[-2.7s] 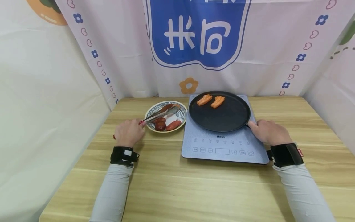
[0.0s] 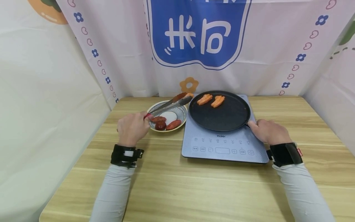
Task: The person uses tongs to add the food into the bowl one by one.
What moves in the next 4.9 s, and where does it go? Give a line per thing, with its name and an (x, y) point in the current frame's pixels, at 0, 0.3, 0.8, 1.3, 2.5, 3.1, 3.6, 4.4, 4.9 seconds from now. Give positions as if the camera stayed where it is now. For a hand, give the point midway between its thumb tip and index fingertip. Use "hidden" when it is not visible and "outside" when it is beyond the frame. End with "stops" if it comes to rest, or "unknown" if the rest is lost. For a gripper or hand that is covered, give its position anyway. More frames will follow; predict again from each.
metal tongs with red handles: (156, 111) (164, 110) (173, 111) (175, 113) (175, 115) (175, 115) (170, 111) (155, 112) (146, 117)
orange chicken wing: (187, 96) (196, 96) (204, 99) (205, 102) (204, 107) stops
left hand: (145, 119) (150, 118) (160, 117) (163, 118) (163, 121) (163, 122) (157, 117) (143, 117) (135, 125)

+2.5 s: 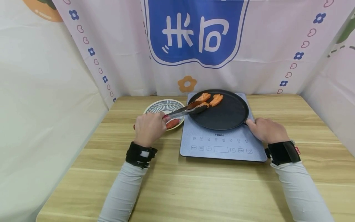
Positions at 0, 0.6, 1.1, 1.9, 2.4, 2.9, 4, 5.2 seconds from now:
metal tongs with red handles: (173, 115) (173, 114) (168, 110) (153, 111) (144, 117) (139, 125) (147, 124) (154, 121)
reddish-brown chicken wing: (172, 123) (172, 123) (172, 123) (172, 123) (172, 123) (172, 123) (170, 120) (170, 109)
left hand: (161, 120) (161, 122) (155, 116) (141, 116) (133, 124) (131, 130) (140, 127) (145, 129)

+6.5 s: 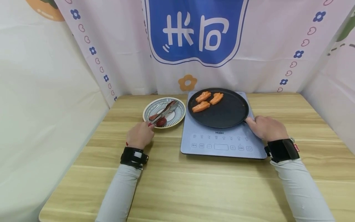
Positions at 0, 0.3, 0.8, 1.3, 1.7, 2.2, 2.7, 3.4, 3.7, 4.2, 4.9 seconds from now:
metal tongs with red handles: (156, 120) (153, 121) (153, 120) (155, 118) (156, 118) (160, 117) (164, 117) (169, 119) (172, 120) (177, 122) (180, 125)
reddish-brown chicken wing: (171, 106) (171, 107) (172, 104) (175, 100) (178, 100) (181, 99) (187, 100) (193, 102) (198, 104) (203, 107) (204, 111)
left hand: (148, 129) (144, 130) (142, 129) (145, 128) (147, 127) (148, 127) (153, 126) (157, 127) (161, 128) (163, 131) (168, 132)
right hand: (247, 124) (247, 125) (247, 124) (247, 125) (247, 125) (247, 125) (247, 125) (247, 124) (248, 123) (250, 131) (250, 132)

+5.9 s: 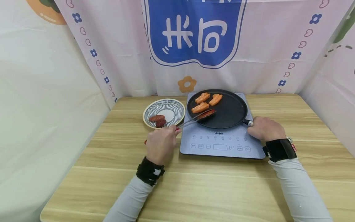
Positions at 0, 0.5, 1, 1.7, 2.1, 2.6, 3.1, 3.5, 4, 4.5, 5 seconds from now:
metal tongs with red handles: (182, 126) (184, 126) (183, 126) (184, 128) (183, 128) (180, 126) (170, 121) (161, 119) (149, 122) (138, 125) (132, 129)
left hand: (172, 131) (173, 130) (173, 131) (174, 133) (174, 134) (171, 132) (159, 125) (150, 124) (139, 128) (128, 130) (124, 134)

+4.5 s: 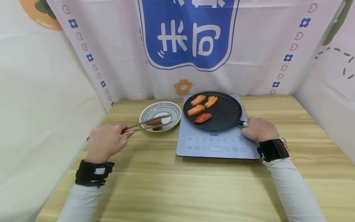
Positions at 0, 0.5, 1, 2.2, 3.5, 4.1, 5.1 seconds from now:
metal tongs with red handles: (134, 128) (128, 132) (128, 132) (126, 131) (139, 127) (146, 119) (150, 116)
dark red chicken wing: (156, 128) (156, 128) (156, 128) (153, 126) (166, 113) (175, 105) (178, 102)
left hand: (124, 133) (120, 137) (120, 138) (116, 137) (129, 135) (137, 125) (140, 125)

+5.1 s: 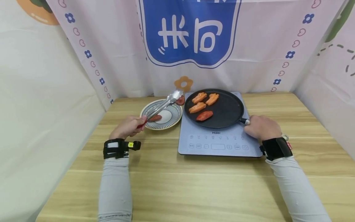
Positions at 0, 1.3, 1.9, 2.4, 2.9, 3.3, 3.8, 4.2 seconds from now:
metal tongs with red handles: (151, 115) (160, 116) (165, 116) (169, 119) (174, 121) (179, 123) (185, 123) (185, 123)
dark red chicken wing: (180, 100) (190, 104) (195, 107) (201, 112) (207, 116) (211, 120) (217, 121) (217, 121)
left hand: (141, 123) (148, 124) (152, 125) (156, 126) (161, 128) (164, 129) (169, 129) (170, 130)

